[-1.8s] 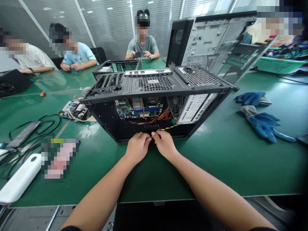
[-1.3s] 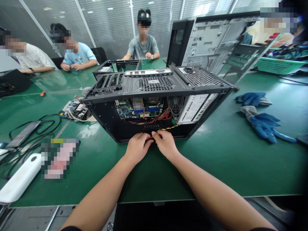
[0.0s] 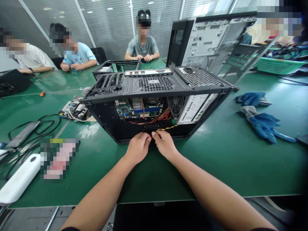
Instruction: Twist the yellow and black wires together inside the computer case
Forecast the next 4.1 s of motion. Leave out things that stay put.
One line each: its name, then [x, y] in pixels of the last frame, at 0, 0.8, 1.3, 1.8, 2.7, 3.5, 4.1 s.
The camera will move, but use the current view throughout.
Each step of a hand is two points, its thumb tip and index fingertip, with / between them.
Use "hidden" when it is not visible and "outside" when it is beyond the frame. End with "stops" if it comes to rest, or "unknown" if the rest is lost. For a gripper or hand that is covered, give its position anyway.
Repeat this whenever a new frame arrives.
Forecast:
left hand: [149, 138]/[150, 140] [149, 137]/[151, 140] [148, 137]/[150, 141] [150, 138]/[151, 140] [149, 137]/[150, 141] [149, 137]/[151, 140] [154, 142]/[151, 139]

